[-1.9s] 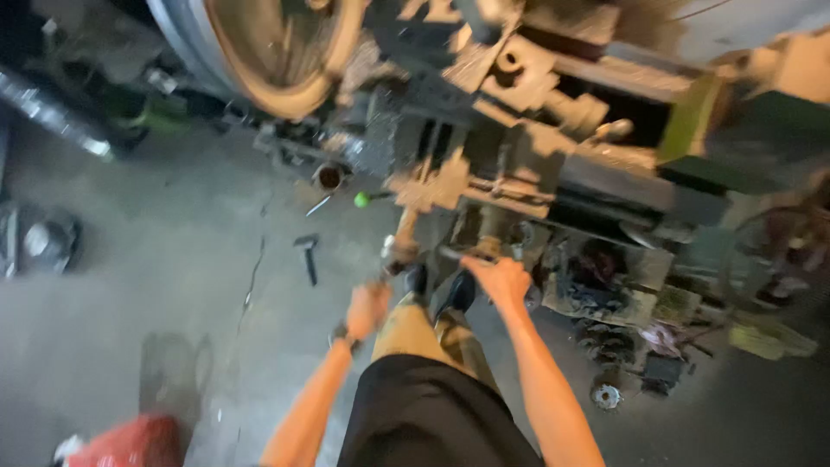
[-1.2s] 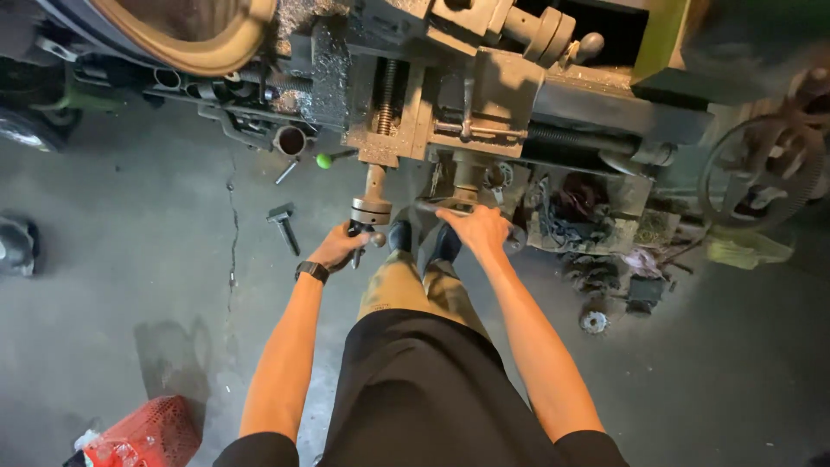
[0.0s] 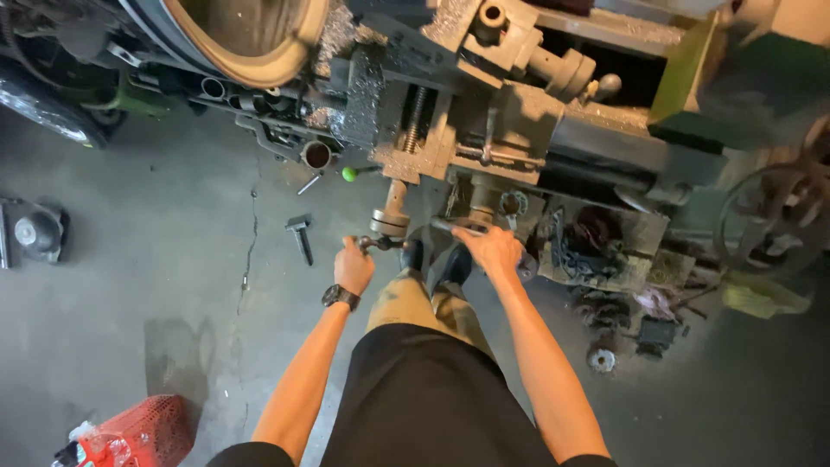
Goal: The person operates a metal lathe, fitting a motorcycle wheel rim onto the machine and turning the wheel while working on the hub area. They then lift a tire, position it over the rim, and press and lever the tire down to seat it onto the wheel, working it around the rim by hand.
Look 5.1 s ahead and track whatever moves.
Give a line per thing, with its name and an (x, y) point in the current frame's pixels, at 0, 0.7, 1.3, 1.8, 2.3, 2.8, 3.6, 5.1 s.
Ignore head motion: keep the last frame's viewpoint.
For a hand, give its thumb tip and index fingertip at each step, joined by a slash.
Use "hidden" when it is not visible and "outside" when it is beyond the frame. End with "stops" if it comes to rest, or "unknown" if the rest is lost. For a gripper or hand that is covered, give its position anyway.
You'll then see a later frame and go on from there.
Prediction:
left hand: (368, 252)/(354, 239) (398, 268)/(372, 241) (375, 265)/(379, 258) (375, 249)/(372, 237) (386, 252)/(376, 261) (385, 261)/(385, 257) (382, 253)/(391, 230) (401, 255)/(377, 225)
right hand: (454, 232)/(488, 240) (452, 235)/(487, 245) (452, 235)/(486, 250) (449, 230)/(485, 237) (433, 227)/(468, 231) (438, 228)/(470, 231) (504, 232)/(507, 232) (510, 237)/(510, 226)

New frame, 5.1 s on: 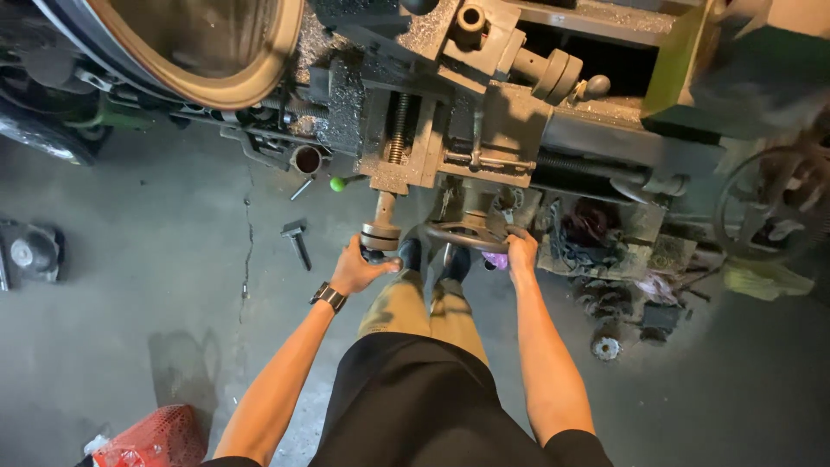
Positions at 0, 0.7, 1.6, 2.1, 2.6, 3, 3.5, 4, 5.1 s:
cross-slide crank handle: (376, 256) (404, 271) stops
lathe carriage handwheel: (472, 237) (481, 244) (519, 243) (546, 245) (521, 252) (543, 254) stops
lathe carriage with tool post: (438, 101) (444, 106) (486, 117) (509, 121) (493, 113) (514, 98) stops
left hand: (398, 269)/(372, 237) (445, 296)/(443, 282) (496, 287)/(497, 274) (519, 294)/(520, 284) (512, 285)/(513, 274) (215, 214)/(229, 219) (142, 111)/(156, 102) (225, 249)/(249, 250) (209, 237)/(190, 235)
right hand: (509, 239)/(508, 226) (462, 277)/(461, 271) (512, 291)/(508, 291) (517, 289)/(512, 289) (495, 252)/(497, 265) (554, 283)/(554, 273) (111, 243)/(122, 232) (251, 236)/(259, 237) (234, 206)/(237, 207)

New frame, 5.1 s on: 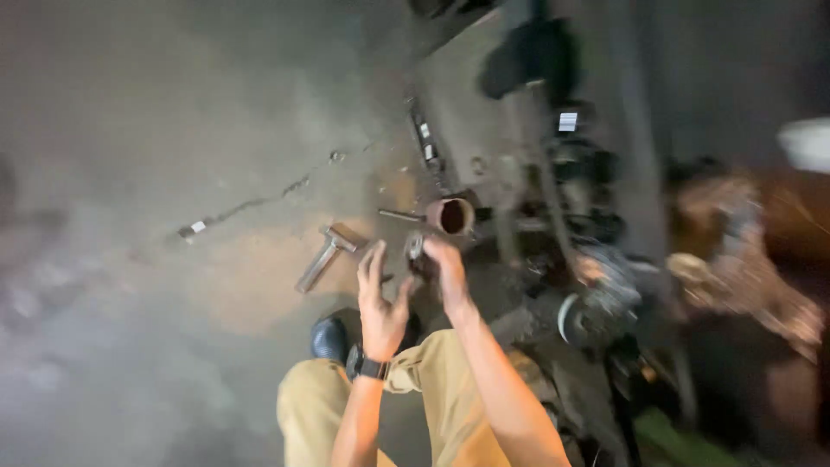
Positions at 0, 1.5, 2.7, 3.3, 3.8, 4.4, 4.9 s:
small ball bearing: (416, 250) outside outside outside outside outside outside
left hand: (407, 284)/(385, 249) outside outside outside outside outside unknown
right hand: (433, 250)/(423, 246) outside outside outside outside outside outside

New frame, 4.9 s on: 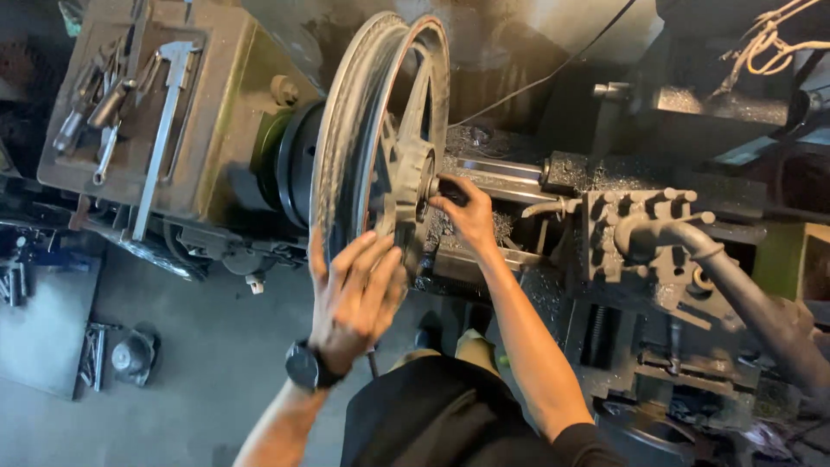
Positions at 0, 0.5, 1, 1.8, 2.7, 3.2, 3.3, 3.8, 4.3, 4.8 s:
short metal bushing: (702, 279) (702, 279) (702, 279) (702, 279) (551, 307) (459, 198) (466, 199) (472, 204) (456, 195) (467, 221)
left hand: (395, 266)/(390, 247) (407, 280)/(409, 262) (407, 269)/(408, 258) (402, 271)/(410, 264) (462, 192)/(462, 188) (432, 184)/(431, 180) (431, 184)/(431, 181) (434, 183)/(433, 180) (435, 183)/(433, 182) (480, 213)/(516, 175)
right hand: (432, 201)/(439, 177) (429, 201)/(436, 177) (428, 199)/(437, 177) (430, 209)/(451, 171) (548, 318)/(558, 295) (464, 203)/(469, 187) (467, 203)/(472, 188) (468, 205)/(467, 191) (468, 203)/(473, 189) (470, 219)/(466, 210)

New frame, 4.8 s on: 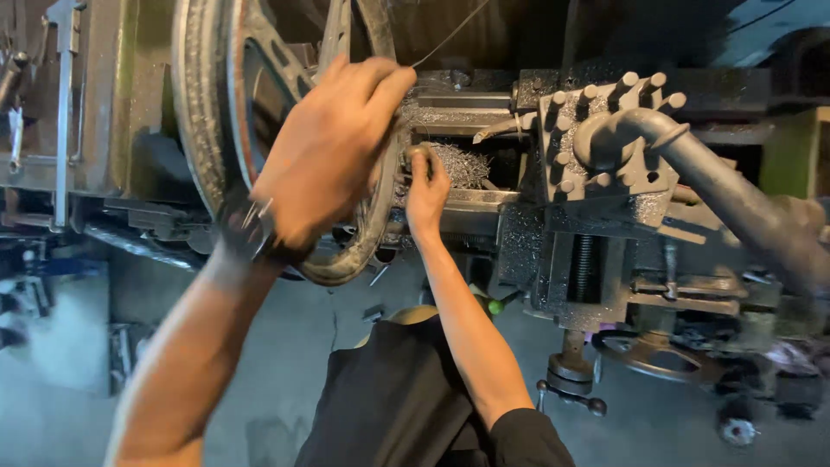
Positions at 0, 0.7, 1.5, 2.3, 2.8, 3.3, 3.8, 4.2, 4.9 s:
lathe carriage handwheel: (655, 355) (655, 355) (604, 336) (650, 340) (648, 354) stops
lathe carriage with tool post: (622, 210) (622, 210) (549, 209) (605, 194) (602, 209) stops
short metal bushing: (418, 158) (687, 247) (674, 183) stops
long steel rod: hidden hidden hidden hidden hidden hidden (275, 290) (130, 300) (187, 364)
left hand: (383, 129)/(405, 70) (458, 351)/(469, 344) (614, 417)/(615, 404) (561, 390)/(562, 379) (387, 272)/(385, 268) (380, 226)/(383, 233) (251, 337)/(257, 348) (142, 364)/(159, 370) (198, 380)/(209, 372)
right hand: (419, 155)/(415, 147) (667, 243)/(703, 232) (566, 362)/(573, 366) (634, 374)/(630, 374) (528, 381)/(530, 366) (310, 345)/(314, 327) (282, 308)/(274, 299) (123, 276)/(89, 263) (52, 130)/(45, 123)

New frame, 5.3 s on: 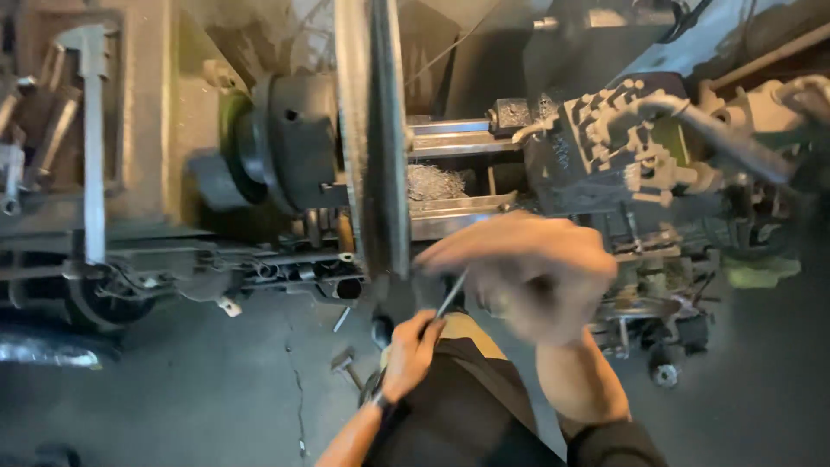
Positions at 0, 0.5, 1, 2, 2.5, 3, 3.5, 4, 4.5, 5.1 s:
motorcycle wheel rim: (373, 136) (373, 136) (373, 136) (373, 136) (373, 136) (404, 122) (369, 136) (379, 127) stops
long steel rod: (447, 301) (479, 171) (471, 150) (470, 193) (461, 214) (467, 193) (460, 208) (454, 226) (471, 205) (137, 368)
left hand: (439, 321)/(442, 320) (486, 173)/(483, 168) (463, 146)/(460, 144) (472, 205)/(470, 196) (474, 225)/(470, 228) (420, 64)/outside (403, 250)/(342, 251) (485, 252)/(473, 240) (480, 246)/(480, 234) (172, 402)/(192, 386)
right hand: (470, 266)/(456, 251) (545, 212)/(538, 207) (503, 131)/(498, 131) (461, 187)/(459, 178) (479, 200)/(467, 208) (491, 228)/(483, 230) (479, 234)/(472, 239) (478, 256)/(472, 259) (520, 216)/(514, 225) (82, 146)/(31, 142)

